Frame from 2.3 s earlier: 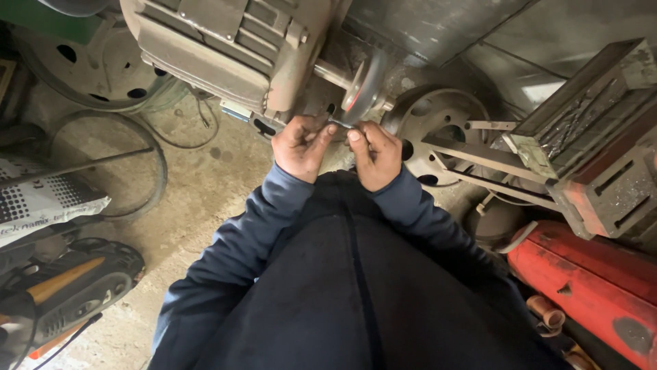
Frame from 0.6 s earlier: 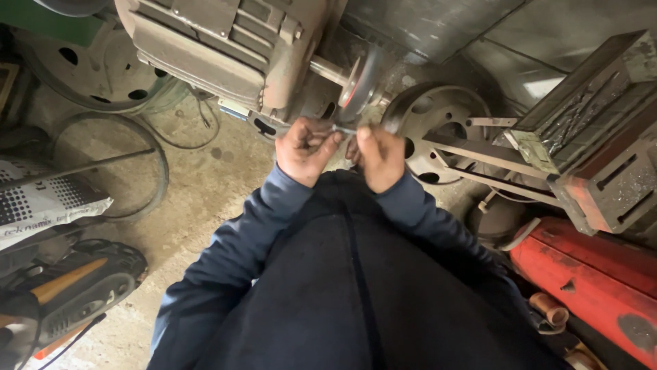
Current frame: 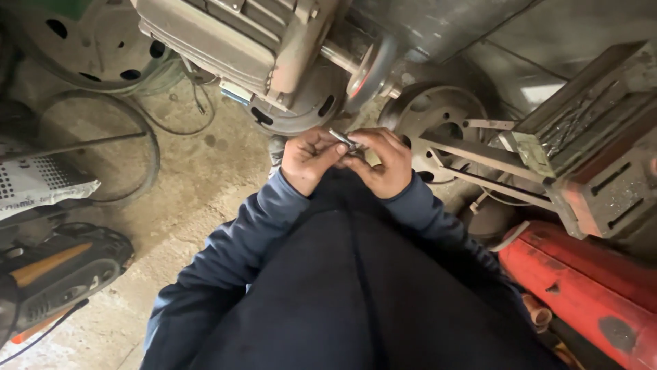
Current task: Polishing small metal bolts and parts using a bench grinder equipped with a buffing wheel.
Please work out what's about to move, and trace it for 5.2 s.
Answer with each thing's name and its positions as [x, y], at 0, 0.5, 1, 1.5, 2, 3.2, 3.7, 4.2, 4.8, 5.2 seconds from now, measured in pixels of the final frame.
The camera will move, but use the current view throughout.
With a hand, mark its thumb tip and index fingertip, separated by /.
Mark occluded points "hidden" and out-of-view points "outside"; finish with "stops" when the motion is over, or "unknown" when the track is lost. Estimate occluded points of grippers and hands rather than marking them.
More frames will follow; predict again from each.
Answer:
small steel bolt: [343, 139] [354, 123] [364, 117] [356, 114] [359, 113] [358, 110] [356, 119] [355, 119] [354, 111] [354, 110]
left hand: [340, 148]/[343, 141] [346, 128]/[352, 125] [353, 123]/[359, 121] [352, 122]/[356, 120] [355, 122]/[360, 122] [357, 116]/[355, 121] [356, 128]/[355, 121] [349, 123]/[354, 123] stops
right hand: [348, 159]/[352, 138] [365, 136]/[364, 120] [365, 126]/[370, 118] [369, 119]/[368, 114] [375, 115]/[376, 115] [374, 107]/[372, 120] [373, 120]/[369, 134] [361, 129]/[368, 116] [361, 114]/[364, 111] [366, 111]/[357, 113]

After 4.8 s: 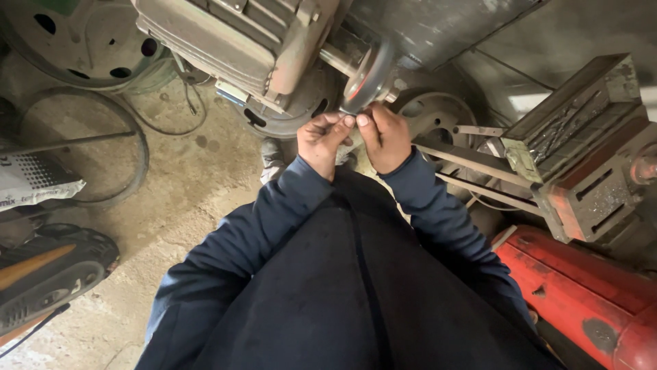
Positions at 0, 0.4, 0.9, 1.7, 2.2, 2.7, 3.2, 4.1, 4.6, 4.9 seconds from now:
left hand: [349, 120]/[352, 121] [348, 120]/[349, 121] [347, 117]/[347, 121] [348, 126]/[351, 124] [342, 121]/[344, 123] [343, 123]/[347, 122] [342, 120]/[347, 122] [339, 127]/[340, 122] [330, 129]/[327, 116] [333, 122]/[332, 112]
right hand: [359, 116]/[361, 112] [363, 113]/[354, 115] [366, 109]/[368, 127] [356, 129]/[364, 119] [351, 119]/[355, 110] [361, 114]/[354, 116] [366, 108]/[366, 131] [364, 119]/[362, 143] [348, 135]/[358, 120] [353, 127]/[364, 116]

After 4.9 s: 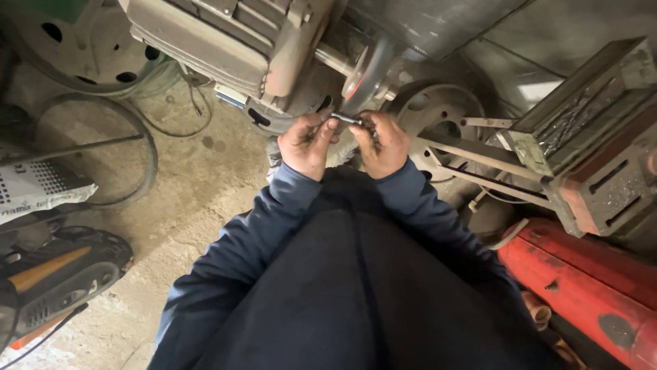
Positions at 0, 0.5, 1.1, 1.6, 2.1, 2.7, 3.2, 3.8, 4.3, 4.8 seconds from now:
left hand: [332, 123]/[330, 113] [334, 118]/[332, 112] [333, 118]/[331, 111] [334, 117]/[333, 109] [333, 119]/[330, 115] [334, 118]/[332, 115] [335, 117]/[333, 110] [331, 141]/[329, 129] [339, 142]/[337, 129] [338, 139]/[335, 127]
right hand: [352, 128]/[363, 117] [356, 120]/[359, 116] [364, 116]/[352, 124] [371, 107]/[358, 130] [370, 111]/[355, 132] [356, 117]/[359, 122] [366, 110]/[356, 134] [341, 135]/[340, 122] [339, 130]/[338, 123] [340, 123]/[336, 125]

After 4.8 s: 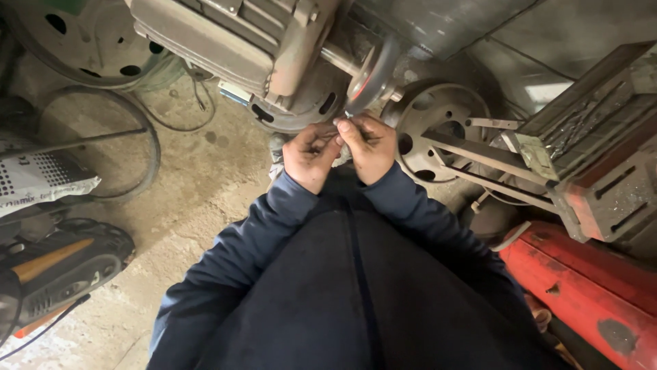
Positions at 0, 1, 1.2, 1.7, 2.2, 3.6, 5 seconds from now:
small steel bolt: [347, 117] [348, 121] [350, 118] [361, 181] outside outside outside
left hand: [340, 139]/[338, 127] [341, 132]/[341, 118] [342, 130]/[345, 116] [360, 181]/[359, 164] [297, 364]/[286, 363] outside outside
right hand: [342, 123]/[339, 125] [343, 130]/[341, 123] [345, 124]/[344, 124] [360, 161]/[362, 153] [302, 332]/[296, 322] outside outside

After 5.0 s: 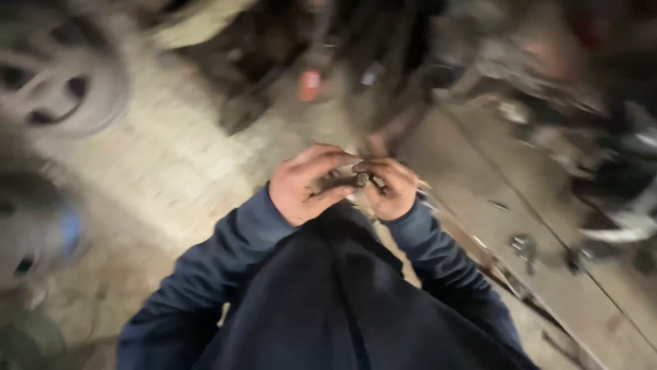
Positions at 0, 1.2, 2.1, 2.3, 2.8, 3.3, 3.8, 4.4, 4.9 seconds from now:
small dark steel bolt: [360, 178] outside outside outside outside outside outside outside outside
left hand: [348, 189]/[352, 156] outside outside outside outside outside outside outside outside
right hand: [364, 176]/[365, 167] outside outside outside outside outside outside outside outside

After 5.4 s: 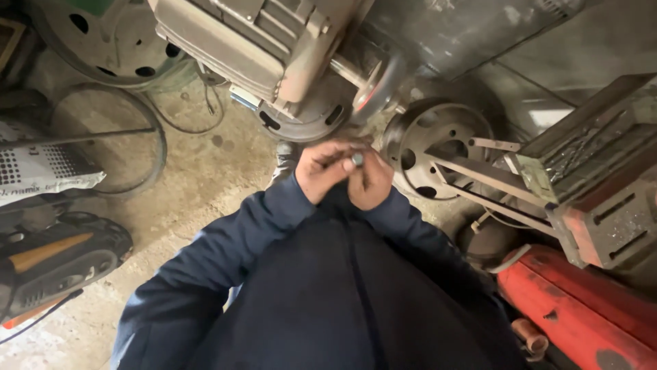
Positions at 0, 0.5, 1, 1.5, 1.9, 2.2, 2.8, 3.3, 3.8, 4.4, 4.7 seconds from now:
small dark steel bolt: [357, 159] [339, 157] [354, 149] [361, 136] [362, 131] stops
left hand: [350, 162]/[361, 145] [333, 165]/[340, 154] [339, 149]/[345, 140] [346, 138]/[353, 139] [350, 132]/[354, 135] [349, 135]/[352, 134] [354, 132]/[355, 129] [351, 136]/[352, 131] [354, 133]/[354, 127] [353, 135]/[352, 136] [352, 135]/[352, 128]
right hand: [355, 155]/[353, 144] [342, 168]/[348, 164] [363, 157]/[367, 148] [369, 142]/[372, 133] [372, 136]/[375, 128] [371, 136]/[374, 131] [372, 133]/[372, 133] [374, 134]/[373, 141] [374, 132]/[374, 139] [374, 133]/[372, 143] [375, 132]/[371, 151]

